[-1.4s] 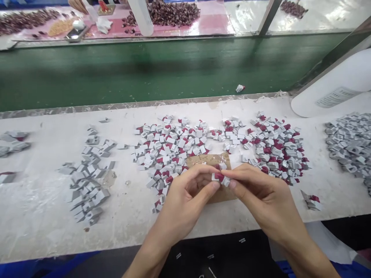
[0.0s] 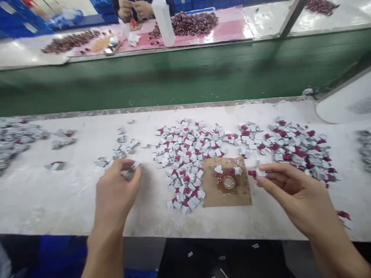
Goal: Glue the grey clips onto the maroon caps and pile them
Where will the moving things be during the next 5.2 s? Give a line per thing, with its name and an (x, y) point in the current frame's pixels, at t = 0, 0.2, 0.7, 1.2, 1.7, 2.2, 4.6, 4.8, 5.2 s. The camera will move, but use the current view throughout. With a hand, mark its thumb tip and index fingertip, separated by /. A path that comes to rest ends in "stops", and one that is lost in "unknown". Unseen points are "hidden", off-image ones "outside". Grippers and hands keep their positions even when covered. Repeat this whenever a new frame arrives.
maroon cap with grey clip: (257, 173) (261, 181) (263, 176) (260, 176) (250, 179) (236, 189) (287, 84) stops
small grey clip: (134, 166) (145, 170) (156, 169) (156, 170) (156, 170) (177, 168) hidden hidden hidden
maroon cap with grey clip: hidden hidden hidden hidden hidden hidden hidden (264, 186) (241, 185)
small grey clip: hidden hidden hidden hidden hidden hidden (130, 143) (131, 146) (138, 154)
left hand: (140, 167)/(136, 166) (148, 173)/(144, 170) (161, 172)/(156, 169) (162, 172)/(157, 169) (159, 172)/(155, 170) (180, 171)/(175, 166) (137, 141)/(133, 138) (138, 142)/(137, 143) (145, 154)/(140, 150)
right hand: (257, 177)/(260, 171) (261, 184)/(260, 180) (265, 186)/(260, 186) (259, 179)/(259, 183) (257, 182)/(254, 187) (242, 189)/(233, 187) unknown

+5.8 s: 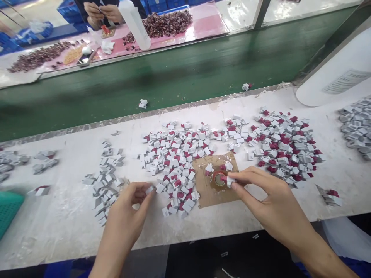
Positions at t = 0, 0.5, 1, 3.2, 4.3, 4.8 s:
white plastic glue bottle: (337, 76) (337, 76) (337, 76) outside (262, 233) (259, 232)
maroon cap with grey clip: (227, 180) (238, 176) (229, 183) (248, 78) stops
small grey clip: (150, 189) (217, 178) (228, 181) hidden hidden hidden
left hand: (153, 188)/(150, 187) (224, 180)/(223, 175) (234, 183)/(237, 180) outside/(361, 91) (291, 256)/(252, 198) (285, 253)/(252, 197)
right hand: (232, 182)/(225, 180) (247, 178)/(240, 168) (240, 183)/(231, 177) (360, 164)/outside (249, 235)/(258, 215) (247, 226)/(255, 206)

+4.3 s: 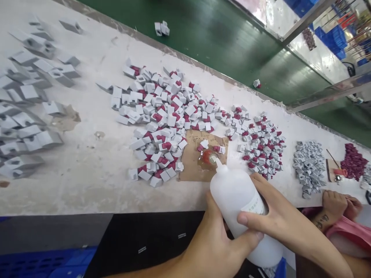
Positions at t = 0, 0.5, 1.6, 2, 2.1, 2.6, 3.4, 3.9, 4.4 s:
white plastic glue bottle: (246, 212) (247, 212) (251, 214) (251, 215) (251, 215) (250, 213) (252, 216) (253, 216) (250, 214)
right hand: (231, 214)/(234, 198) (231, 205)/(233, 190) (232, 202)/(241, 199) (231, 206)/(237, 195) (232, 206)/(237, 193) (229, 204)/(234, 188) (232, 205)/(235, 189) (232, 205)/(237, 191) (229, 208)/(234, 191)

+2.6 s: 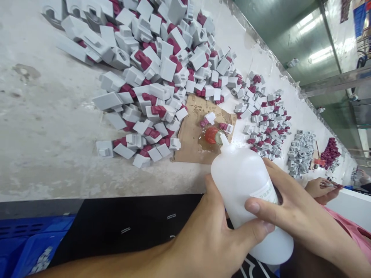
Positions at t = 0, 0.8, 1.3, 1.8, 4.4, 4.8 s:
white plastic glue bottle: (252, 201) (252, 203) (253, 202) (253, 201) (342, 98) (342, 98)
left hand: (276, 228)/(234, 164) (278, 224)/(234, 168) (280, 224)/(233, 167) (274, 226)/(234, 169) outside unknown

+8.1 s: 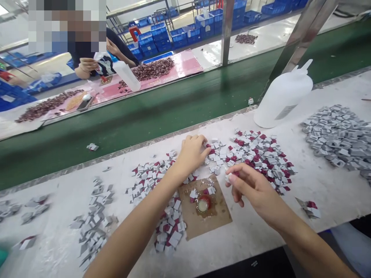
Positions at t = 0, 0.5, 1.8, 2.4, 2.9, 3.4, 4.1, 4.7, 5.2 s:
maroon cap with grey clip: (230, 178) (233, 198) (214, 201) (208, 198) (224, 206) (237, 217) (272, 227) (243, 210) (240, 206)
small grey clip: hidden hidden hidden hidden hidden hidden hidden (132, 252) (131, 260)
left hand: (208, 149)/(207, 145) (186, 161)/(189, 151) (178, 121)/(171, 117) (194, 129)/(197, 124) (204, 121)/(211, 116) (247, 159)/(249, 156) (128, 247)/(128, 233) (133, 257)/(134, 243) (140, 260)/(139, 243)
right hand: (227, 171)/(227, 178) (230, 192)/(228, 200) (204, 197)/(211, 210) (203, 191)/(207, 202) (221, 195)/(223, 205) (232, 210)/(235, 210) (253, 237)/(259, 208) (240, 213)/(245, 203) (240, 213)/(240, 203)

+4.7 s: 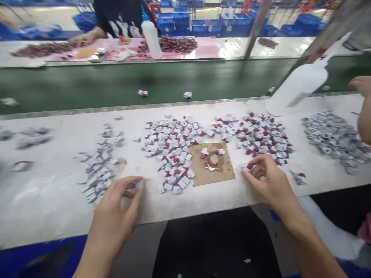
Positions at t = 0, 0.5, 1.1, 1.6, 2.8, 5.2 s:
maroon cap with grey clip: (247, 168) (245, 163) (227, 165) (220, 162) (228, 161) (250, 92)
small grey clip: (139, 184) (142, 184) (152, 179) (150, 173) (217, 159) hidden
left hand: (141, 187)/(141, 179) (149, 187)/(151, 173) (159, 180)/(150, 176) (151, 177)/(150, 172) (222, 161)/(221, 158) (121, 164)/(124, 162)
right hand: (244, 168)/(249, 164) (245, 167)/(244, 163) (229, 168)/(229, 162) (226, 164)/(221, 161) (230, 163)/(228, 157) (245, 175)/(243, 170)

